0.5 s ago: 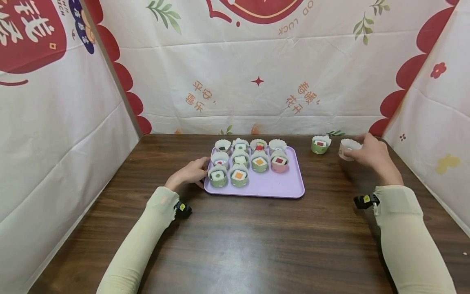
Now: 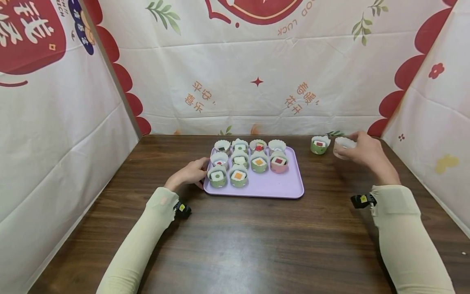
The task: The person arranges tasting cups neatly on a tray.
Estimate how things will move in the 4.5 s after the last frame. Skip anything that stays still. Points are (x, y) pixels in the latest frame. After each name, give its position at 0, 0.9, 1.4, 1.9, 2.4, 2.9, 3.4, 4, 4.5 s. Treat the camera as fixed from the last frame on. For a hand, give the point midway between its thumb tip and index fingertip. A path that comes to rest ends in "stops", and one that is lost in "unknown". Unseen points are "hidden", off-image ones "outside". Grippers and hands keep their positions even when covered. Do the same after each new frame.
pale pink paper cup with sushi: (344, 149) (318, 151) (301, 157) (286, 161) (274, 165) (264, 172) (261, 176) stops
right hand: (352, 143) (324, 147) (305, 153) (292, 158) (279, 163) (269, 170) stops

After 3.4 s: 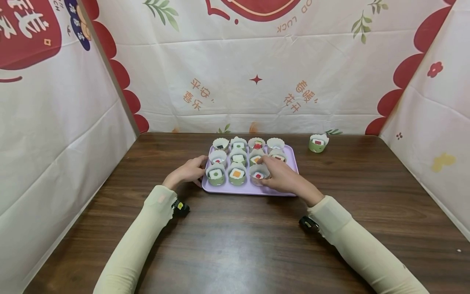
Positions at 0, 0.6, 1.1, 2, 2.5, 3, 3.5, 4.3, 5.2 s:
green paper cup with red-centered sushi: (317, 144) (317, 144) (317, 144) (317, 144) (317, 144) (318, 144) (320, 149) (319, 157) (318, 153)
right hand: (265, 172) (264, 171) (266, 169) (287, 150) (323, 146) (325, 152) (330, 155) (327, 161) (326, 149)

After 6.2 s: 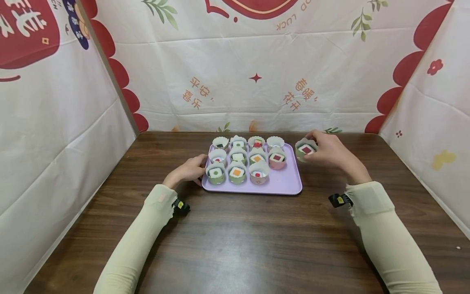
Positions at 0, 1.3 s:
green paper cup with red-centered sushi: (305, 150) (281, 166)
right hand: (312, 148) (288, 165)

